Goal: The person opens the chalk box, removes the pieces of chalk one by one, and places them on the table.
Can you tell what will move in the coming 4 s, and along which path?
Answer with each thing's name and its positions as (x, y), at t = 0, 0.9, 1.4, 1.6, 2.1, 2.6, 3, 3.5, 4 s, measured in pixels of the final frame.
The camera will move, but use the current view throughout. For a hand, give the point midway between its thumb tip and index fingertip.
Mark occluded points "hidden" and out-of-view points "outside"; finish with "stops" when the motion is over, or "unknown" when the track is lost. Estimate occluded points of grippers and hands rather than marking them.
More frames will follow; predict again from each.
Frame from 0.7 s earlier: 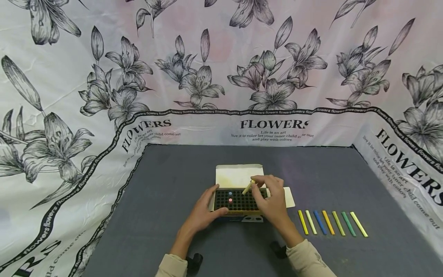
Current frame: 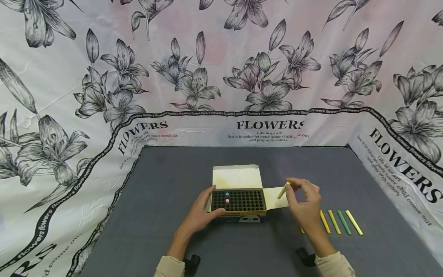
yellow chalk stick: (284, 190) (330, 204) (355, 212) (361, 217) (363, 221) stops
right hand: (289, 183) (332, 192) (355, 199) (360, 203) (358, 205) (357, 208) (356, 206) (332, 190) (288, 186)

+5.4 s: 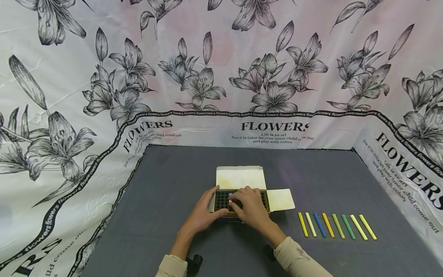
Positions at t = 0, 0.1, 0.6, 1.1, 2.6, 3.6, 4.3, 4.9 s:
pink chalk stick: (230, 202) (231, 202) (230, 201) (230, 201) (268, 193) (336, 204) (370, 217) (373, 224)
right hand: (232, 201) (232, 201) (232, 200) (232, 200) (272, 185) (340, 192) (368, 204) (370, 212)

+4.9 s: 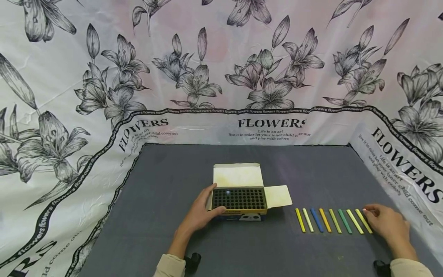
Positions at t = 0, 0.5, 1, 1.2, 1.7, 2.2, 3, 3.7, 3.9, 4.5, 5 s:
right hand: (366, 206) (366, 208) (364, 205) (356, 196) (321, 185) (287, 183) (238, 188) (229, 191) (230, 191) (230, 189) (235, 182)

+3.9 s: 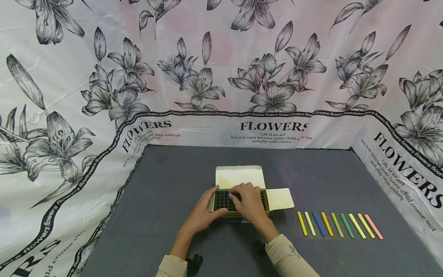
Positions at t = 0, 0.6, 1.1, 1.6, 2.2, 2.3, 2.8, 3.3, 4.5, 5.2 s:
blue chalk stick: (230, 194) (230, 193) (233, 189) (247, 188) (271, 184) (277, 185) (316, 188) (352, 197) (376, 218) hidden
right hand: (232, 193) (232, 191) (238, 184) (251, 181) (275, 177) (281, 176) (319, 178) (353, 188) (376, 211) unknown

